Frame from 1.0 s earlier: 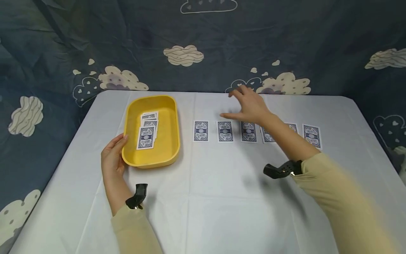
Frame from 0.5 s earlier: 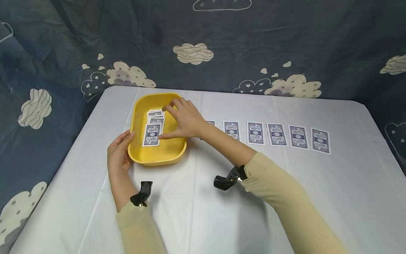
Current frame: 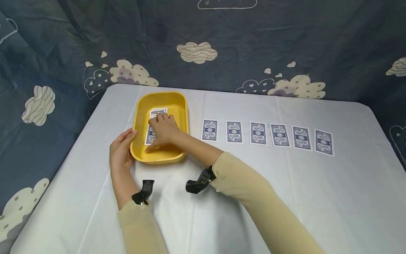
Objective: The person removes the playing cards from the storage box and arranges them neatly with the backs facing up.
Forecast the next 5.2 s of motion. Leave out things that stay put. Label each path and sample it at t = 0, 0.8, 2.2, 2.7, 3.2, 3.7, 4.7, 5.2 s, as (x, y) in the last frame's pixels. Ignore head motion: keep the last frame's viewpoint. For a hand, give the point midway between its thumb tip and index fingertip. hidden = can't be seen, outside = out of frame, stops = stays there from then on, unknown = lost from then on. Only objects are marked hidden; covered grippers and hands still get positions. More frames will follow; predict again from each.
blue-backed playing card: (152, 135) (153, 139) (208, 161) stops
blue-backed playing card: (159, 126) (159, 126) (159, 126) (159, 126) (159, 126) (155, 128) (155, 117) (212, 115)
right hand: (155, 137) (158, 138) (210, 160) (208, 156) (193, 135) (158, 131) (162, 118) (215, 116)

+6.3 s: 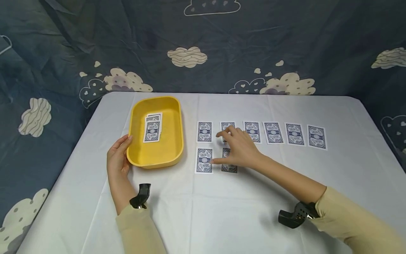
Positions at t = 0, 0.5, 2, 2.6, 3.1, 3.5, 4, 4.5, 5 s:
blue-backed playing card: (152, 131) (152, 131) (155, 126) (224, 123) (259, 153) (254, 159) stops
right hand: (219, 149) (177, 130) (161, 126) (226, 125) (261, 153) (256, 160) (238, 146) (192, 127) (152, 128)

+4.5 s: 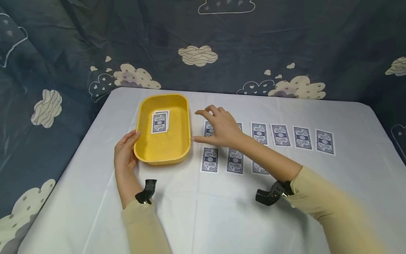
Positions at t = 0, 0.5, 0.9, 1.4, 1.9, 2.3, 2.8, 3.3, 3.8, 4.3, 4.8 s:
blue-backed playing card: (159, 123) (159, 123) (159, 124) (156, 127) (153, 125) (159, 118) (203, 117) (253, 133) (284, 151) (287, 161) (287, 161)
right hand: (200, 126) (160, 124) (158, 123) (162, 126) (160, 126) (165, 118) (207, 117) (256, 133) (285, 153) (287, 161) (261, 142)

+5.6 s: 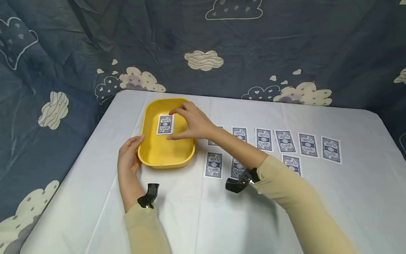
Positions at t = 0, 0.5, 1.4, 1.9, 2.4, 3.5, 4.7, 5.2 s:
blue-backed playing card: (165, 124) (164, 125) (165, 129) (162, 129) (163, 132) (281, 131) (318, 176) (318, 176)
right hand: (175, 126) (164, 124) (169, 128) (167, 130) (167, 132) (282, 133) (317, 178) (316, 178)

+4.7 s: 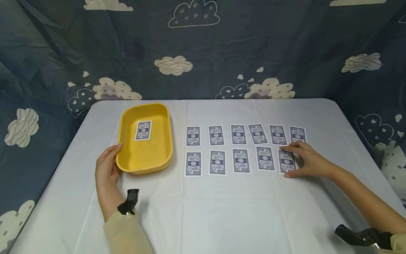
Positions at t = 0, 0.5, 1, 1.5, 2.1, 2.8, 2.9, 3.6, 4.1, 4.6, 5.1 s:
blue-backed playing card: (143, 131) (143, 131) (143, 131) (143, 131) (143, 131) (143, 131) (142, 131) (143, 134) (155, 121) (205, 117) (269, 129)
right hand: (287, 163) (286, 163) (286, 163) (261, 134) (190, 118) (145, 128) (147, 128) (148, 133) (160, 121) (209, 120) (271, 131)

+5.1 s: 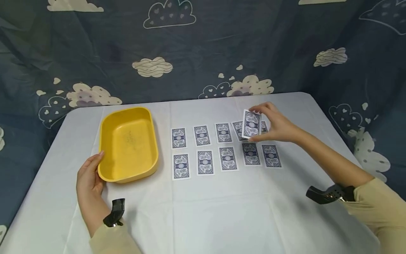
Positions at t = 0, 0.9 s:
blue-backed playing card: (252, 125) (293, 155)
right hand: (254, 126) (296, 156)

